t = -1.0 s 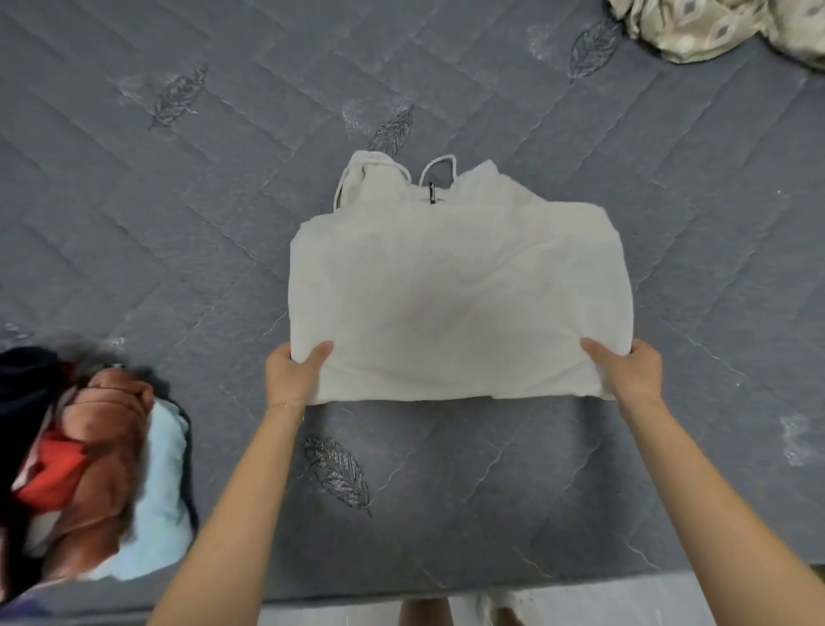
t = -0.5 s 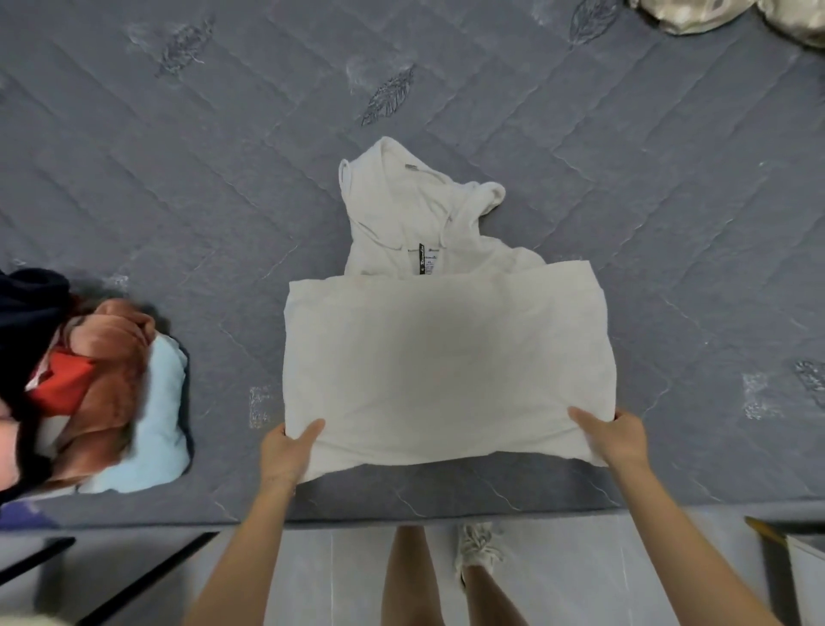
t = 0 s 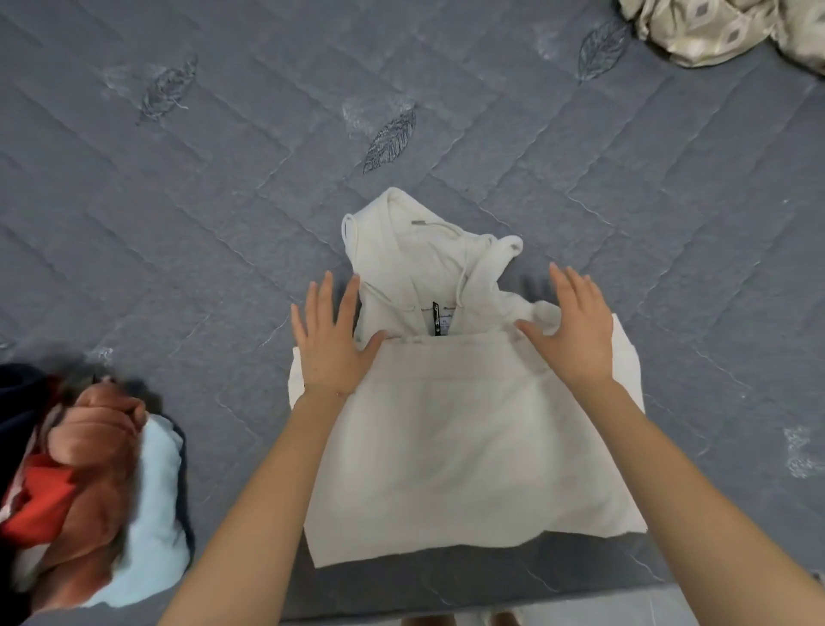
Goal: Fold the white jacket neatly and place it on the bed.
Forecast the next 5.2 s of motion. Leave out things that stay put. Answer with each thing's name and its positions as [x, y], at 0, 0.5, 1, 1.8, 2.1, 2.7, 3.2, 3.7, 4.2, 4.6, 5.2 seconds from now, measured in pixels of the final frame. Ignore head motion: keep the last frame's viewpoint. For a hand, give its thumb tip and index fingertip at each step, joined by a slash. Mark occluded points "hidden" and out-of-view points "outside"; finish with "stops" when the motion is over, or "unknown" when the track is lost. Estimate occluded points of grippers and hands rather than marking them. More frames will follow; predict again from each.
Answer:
white hooded jacket: [458, 407] [458, 407] [453, 395] [462, 384] [460, 377] [467, 426] [466, 424] [472, 422] [472, 422] [467, 427] [447, 441]
left hand: [385, 329]/[353, 279] [382, 251]/[352, 216] [374, 212]/[362, 202] [399, 210]/[398, 208] [377, 217]/[383, 209] [397, 330]/[412, 322] [406, 451]/[420, 461] [469, 444]/[452, 401] [595, 494]/[573, 436] [603, 506]/[576, 428] [625, 498]/[525, 444]
right hand: [515, 322]/[555, 270] [483, 254]/[524, 221] [500, 235]/[505, 229] [484, 197]/[494, 210] [491, 191]/[493, 219] [536, 350]/[530, 342] [562, 436]/[542, 428] [483, 447]/[485, 410] [589, 385]/[624, 357] [600, 369]/[602, 371] [525, 393]/[531, 387]

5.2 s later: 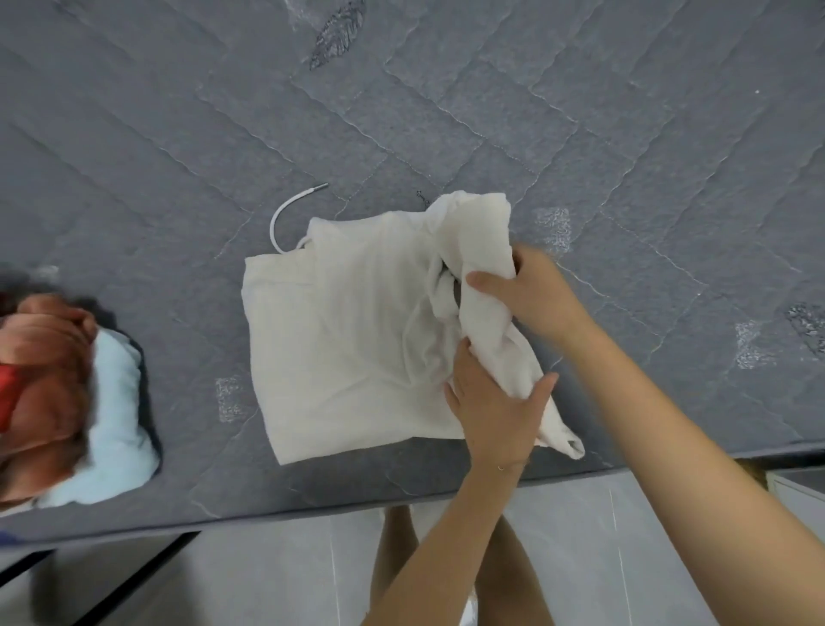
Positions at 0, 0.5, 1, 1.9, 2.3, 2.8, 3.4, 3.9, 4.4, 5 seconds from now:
white hooded jacket: [393, 329] [326, 348] [321, 339] [321, 339] [320, 345] [333, 362] [132, 399] hidden outside outside
left hand: [563, 367]/[473, 332] [266, 388]/[251, 363] [266, 361]/[237, 333] [350, 362]/[315, 334] [319, 421]/[265, 459] [313, 428]/[257, 441] outside unknown
right hand: [469, 276]/[477, 272] [242, 300]/[257, 311] [289, 339]/[291, 297] [301, 298]/[302, 254] [329, 288]/[339, 207] [386, 342]/[389, 300] [153, 402]/[225, 300] unknown

